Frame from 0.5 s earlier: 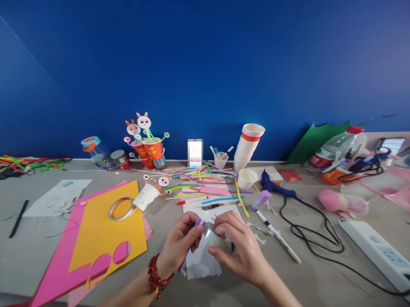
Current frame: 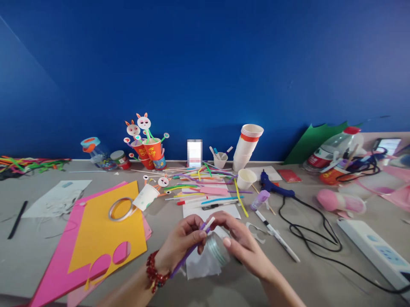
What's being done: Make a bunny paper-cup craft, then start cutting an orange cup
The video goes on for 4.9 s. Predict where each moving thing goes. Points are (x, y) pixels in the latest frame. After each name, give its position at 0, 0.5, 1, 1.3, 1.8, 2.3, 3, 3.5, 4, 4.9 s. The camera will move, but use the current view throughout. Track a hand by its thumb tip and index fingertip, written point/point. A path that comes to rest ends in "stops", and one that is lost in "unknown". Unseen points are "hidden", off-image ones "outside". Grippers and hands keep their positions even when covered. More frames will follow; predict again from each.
clear tape roll: (218, 248) (221, 248) (210, 235) (204, 235) (211, 236) (213, 236) (210, 242) (206, 243) (212, 237) (214, 246)
purple and white straw bundle: (192, 248) (200, 237) (200, 222) (201, 220) (191, 223) (199, 227) (198, 228) (194, 227) (197, 225) (191, 220)
left hand: (207, 230)/(202, 230) (205, 241)/(211, 230) (197, 228)/(206, 217) (195, 228)/(205, 216) (196, 221)/(201, 217) (204, 226)/(206, 225) (201, 229)/(205, 225) (198, 226)/(202, 228) (203, 226)/(207, 226) (194, 219)/(198, 221)
right hand: (223, 240)/(212, 226) (214, 231)/(210, 225) (213, 243)/(214, 219) (204, 249)/(208, 243) (207, 242)/(215, 246) (209, 242)/(216, 245) (212, 262)/(216, 255) (208, 265)/(213, 253) (213, 255)/(219, 247) (209, 250)/(220, 256)

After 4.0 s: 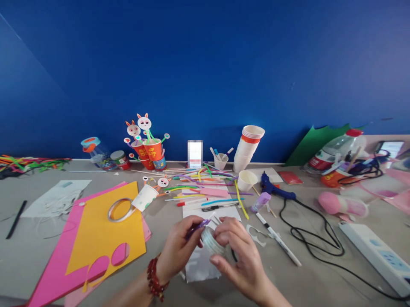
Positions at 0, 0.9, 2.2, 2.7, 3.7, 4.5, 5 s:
clear tape roll: (212, 240) (214, 250) (218, 243) (220, 244) (224, 251) (209, 258) (207, 261)
purple and white straw bundle: (197, 228) (191, 222) (193, 247) (204, 248) (212, 247) (210, 237) (206, 232)
left hand: (204, 228)/(207, 229) (194, 221)/(198, 223) (198, 224)/(201, 208) (200, 228)/(201, 213) (199, 224)/(202, 229) (198, 232)/(210, 229) (201, 224)/(198, 230)
right hand: (213, 259)/(219, 251) (209, 253)/(220, 260) (219, 254)/(222, 253) (220, 253)/(223, 253) (225, 262)/(228, 259) (208, 276)/(212, 266) (205, 280)/(209, 271)

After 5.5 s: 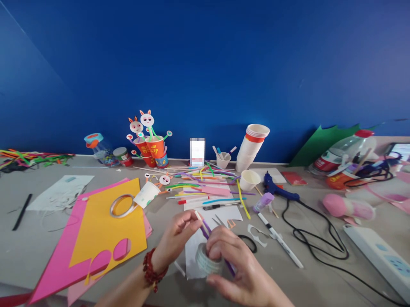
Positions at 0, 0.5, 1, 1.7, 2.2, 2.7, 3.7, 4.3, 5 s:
clear tape roll: (209, 259) (216, 260) (232, 246) (222, 231) (215, 224) (215, 222) (214, 214) stops
purple and white straw bundle: (208, 235) (205, 233) (207, 264) (220, 263) (203, 255) (209, 251) (213, 256) (211, 256) (207, 258)
black-handled scissors: (238, 236) (238, 236) (238, 236) (238, 236) (238, 236) (245, 244) (230, 277) (229, 275) (248, 253)
left hand: (201, 220)/(201, 228) (203, 221)/(202, 232) (206, 226)/(203, 239) (205, 232)/(205, 232) (201, 216)/(202, 219) (201, 219)/(202, 224) (199, 217)/(201, 219) (201, 219)/(202, 223) (199, 225)/(203, 231)
right hand: (208, 283)/(215, 268) (216, 275)/(221, 264) (231, 254)/(237, 253) (227, 231)/(227, 233) (225, 227)/(226, 226) (248, 246)/(252, 249) (239, 304)/(240, 291) (229, 287)/(237, 285) (256, 259)/(255, 249)

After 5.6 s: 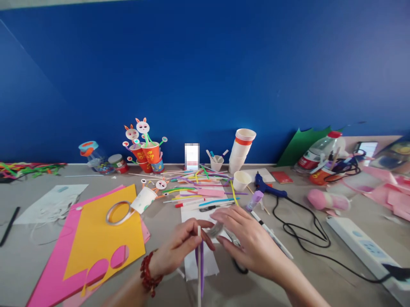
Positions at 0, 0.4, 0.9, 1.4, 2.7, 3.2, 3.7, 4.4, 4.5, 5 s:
clear tape roll: (216, 229) (206, 225) (205, 228) (207, 223) (209, 224) (209, 222) (223, 215) (245, 221) stops
purple and white straw bundle: (201, 259) (195, 256) (195, 265) (195, 267) (193, 268) (193, 266) (193, 254) (207, 255) (207, 255) (211, 245)
left hand: (202, 234)/(209, 235) (195, 235)/(199, 238) (196, 244)/(203, 241) (195, 244)/(203, 240) (196, 242)/(203, 238) (195, 240)/(202, 238) (194, 229)/(196, 236) (204, 222)/(199, 230) (202, 221)/(198, 229) (202, 224)/(200, 223)
right hand: (223, 236)/(212, 221) (210, 233)/(208, 226) (207, 236)/(203, 216) (207, 234)/(207, 215) (208, 231)/(203, 215) (208, 231)/(204, 216) (224, 221)/(223, 206) (214, 245)/(216, 242) (202, 243)/(206, 247) (207, 233)/(211, 242)

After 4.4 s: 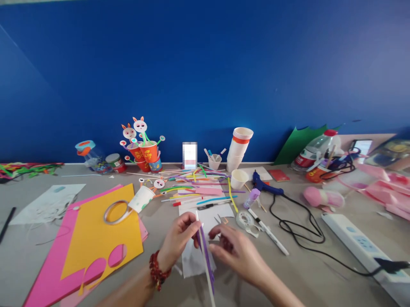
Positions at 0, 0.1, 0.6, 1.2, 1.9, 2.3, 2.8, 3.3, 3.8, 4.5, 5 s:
purple and white straw bundle: (205, 253) (205, 253) (209, 244) (203, 247) (198, 255) (199, 256) (198, 257) (200, 253) (201, 248) (199, 246) (198, 242)
left hand: (202, 220)/(197, 228) (200, 220)/(196, 227) (200, 222)/(198, 222) (196, 218)/(195, 220) (201, 217)/(192, 225) (203, 220)/(194, 228) (202, 221)/(195, 228) (202, 223)/(196, 229) (202, 219)/(195, 227) (200, 216)/(201, 224) (198, 215)/(200, 224)
right hand: (213, 243)/(214, 240) (200, 241)/(205, 246) (205, 231)/(209, 241) (198, 234)/(206, 242) (191, 241)/(200, 249) (193, 239)/(201, 251) (195, 236)/(201, 253) (196, 235)/(199, 249) (195, 236)/(199, 246) (193, 239)/(194, 249) (193, 241)/(193, 247)

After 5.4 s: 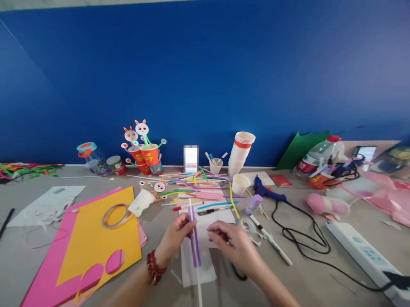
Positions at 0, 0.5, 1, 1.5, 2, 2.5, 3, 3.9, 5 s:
purple and white straw bundle: (194, 241) (190, 241) (182, 241) (179, 233) (164, 270) (164, 270) (164, 270) hidden hidden
black-handled scissors: (237, 266) (237, 266) (237, 266) (237, 266) (237, 266) (237, 266) (235, 250) (207, 231) (208, 241)
orange paper cup with gold print: hidden hidden (244, 138) (247, 128) (196, 222) (183, 218) (185, 215) (180, 209) (179, 211)
left hand: (198, 220)/(196, 223) (190, 224)/(190, 206) (187, 218)/(187, 204) (181, 216)/(184, 203) (191, 224)/(193, 203) (180, 214)/(189, 211) (180, 207)/(193, 208) (174, 203)/(185, 201) (176, 205)/(187, 202)
right hand: (210, 234)/(209, 237) (256, 144)/(255, 139) (245, 141)/(248, 144) (255, 123)/(257, 125) (213, 210)/(207, 213) (247, 236)/(241, 231) (244, 248)/(230, 230) (205, 238)/(205, 239) (199, 237)/(194, 238)

